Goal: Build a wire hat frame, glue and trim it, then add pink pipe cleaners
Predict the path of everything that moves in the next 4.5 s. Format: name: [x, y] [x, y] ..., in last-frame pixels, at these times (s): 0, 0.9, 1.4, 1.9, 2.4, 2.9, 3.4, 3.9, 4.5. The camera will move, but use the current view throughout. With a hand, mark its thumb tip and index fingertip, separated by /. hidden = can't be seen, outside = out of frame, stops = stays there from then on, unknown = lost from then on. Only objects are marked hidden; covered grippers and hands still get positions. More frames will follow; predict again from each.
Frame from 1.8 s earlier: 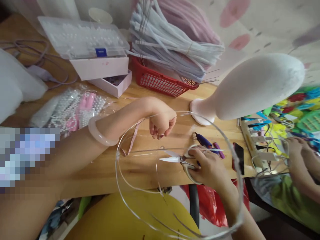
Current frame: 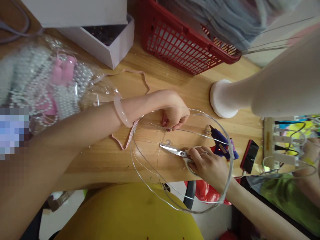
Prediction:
silver wire hat frame: [181, 160] [181, 160] [181, 159] [181, 159] [182, 158] [177, 159] [178, 143] [163, 214] outside
white-handled scissors: [184, 155] [183, 156] [183, 156] [184, 155] [182, 156] [188, 152] [206, 157] [225, 176] [254, 201]
left hand: [167, 128]/[172, 130] [166, 128]/[172, 131] [167, 129]/[172, 131] [168, 128]/[173, 131] [167, 128]/[173, 133] [168, 127]/[174, 132] [176, 123]/[180, 119] [195, 153]/[192, 152] unknown
right hand: [190, 156]/[189, 158] [189, 158]/[188, 159] [189, 157]/[190, 159] [189, 155]/[192, 156] [190, 160]/[189, 161] [193, 153]/[196, 157] [194, 151]/[195, 155] [207, 176]/[202, 180] [235, 202]/[223, 197]

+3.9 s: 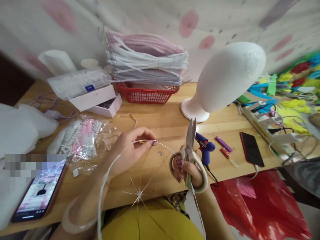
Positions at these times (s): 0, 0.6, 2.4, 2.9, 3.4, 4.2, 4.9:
silver wire hat frame: [149, 190] [143, 185] hidden hidden hidden [163, 184] [155, 184]
white-handled scissors: [189, 155] [199, 158] [191, 163] [195, 158] [190, 157] [181, 163] [189, 175]
left hand: [156, 142]/[155, 142] [148, 159]/[155, 138] unknown
right hand: [176, 158]/[180, 166] [183, 161]/[187, 167] [202, 165]/[199, 165] [204, 158]/[202, 160] [200, 160]/[200, 163] [191, 166]/[191, 170] [176, 182]/[185, 180]

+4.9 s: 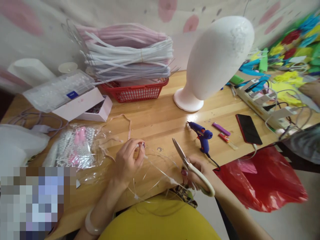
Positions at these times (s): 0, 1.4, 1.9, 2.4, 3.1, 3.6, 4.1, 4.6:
silver wire hat frame: [158, 181] [148, 188] [160, 194] [172, 192] [190, 189] [196, 173] [199, 175] [201, 176]
white-handled scissors: [190, 167] [182, 165] [169, 169] [175, 169] [178, 166] [184, 167] [188, 173] [188, 173]
left hand: [141, 146]/[144, 144] [133, 142]/[133, 140] [129, 140]/[128, 147] unknown
right hand: [178, 175]/[187, 171] [170, 175]/[181, 172] [170, 175]/[177, 173] [177, 172]/[183, 171] [180, 171]/[185, 167] [183, 173]/[192, 168] [190, 179]/[198, 171] [190, 176]/[197, 169]

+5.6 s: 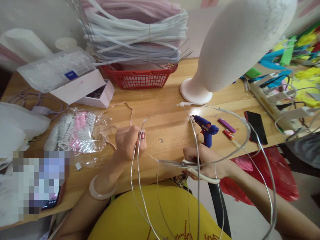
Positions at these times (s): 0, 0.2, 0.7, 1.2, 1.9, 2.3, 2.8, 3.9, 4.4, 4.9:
silver wire hat frame: [202, 173] [200, 173] [198, 172] [193, 170] [189, 169] [188, 171] [190, 180] [196, 182] [201, 183] [195, 181]
white-handled scissors: [186, 167] [186, 166] [185, 165] [184, 165] [184, 165] [184, 166] [183, 169] [183, 173] stops
left hand: [142, 132]/[143, 144] [140, 132]/[142, 143] [140, 132]/[141, 142] [137, 132]/[140, 143] [138, 132]/[139, 142] [140, 133]/[141, 143] [140, 138]/[142, 147] [138, 140]/[142, 150] [140, 142]/[141, 153] [141, 142]/[139, 154]
right hand: [187, 171]/[196, 165] [186, 171]/[196, 166] [185, 170]/[193, 165] [184, 169]/[192, 167] [182, 169]/[193, 165] [183, 170]/[193, 166] [185, 173]/[193, 170] [182, 175]/[193, 172] [179, 177]/[193, 173] [180, 175]/[191, 175]

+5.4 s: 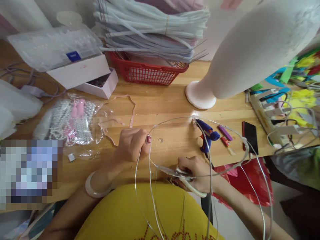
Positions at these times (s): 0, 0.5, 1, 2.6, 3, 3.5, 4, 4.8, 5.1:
silver wire hat frame: [204, 180] [206, 183] [204, 180] [200, 178] [193, 175] [198, 183] [191, 183] [171, 145] [170, 141]
white-handled scissors: [180, 175] [182, 176] [182, 174] [183, 168] [175, 141] [181, 146] stops
left hand: [146, 136]/[142, 147] [146, 139]/[143, 150] [145, 138]/[140, 147] [141, 137]/[137, 148] [136, 137]/[132, 148] [138, 139]/[134, 150] [135, 134]/[137, 149] [159, 145]/[153, 133] [156, 141]/[155, 131]
right hand: [176, 179]/[188, 174] [178, 181]/[188, 173] [180, 178]/[191, 173] [182, 172]/[190, 168] [180, 148]/[179, 146] [148, 170]/[155, 174] [152, 160]/[156, 167] [159, 128]/[160, 142] [157, 128]/[157, 145]

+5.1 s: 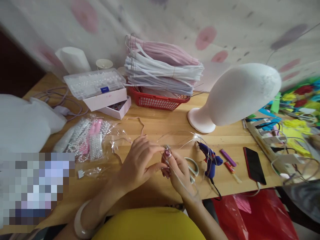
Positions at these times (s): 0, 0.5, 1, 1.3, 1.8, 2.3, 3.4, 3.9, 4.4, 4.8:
silver wire hat frame: [178, 163] [171, 151] [168, 144] [170, 145] [168, 138] [163, 131] [158, 147] [160, 164] [159, 161] [161, 158]
left hand: [166, 163]/[165, 153] [166, 157]/[167, 162] [167, 146]/[162, 157] [165, 138]/[158, 151] [156, 133]/[152, 149] [127, 112]/[130, 132] [151, 140]/[154, 135] [166, 150]/[164, 159] [164, 156]/[161, 165] [157, 146]/[165, 136]
right hand: [166, 151]/[164, 166] [171, 146]/[173, 161] [164, 140]/[163, 156] [162, 138]/[159, 154] [162, 140]/[157, 155] [200, 135]/[203, 133] [172, 139]/[168, 147] [167, 138]/[168, 157] [168, 147]/[169, 164] [165, 155]/[167, 167]

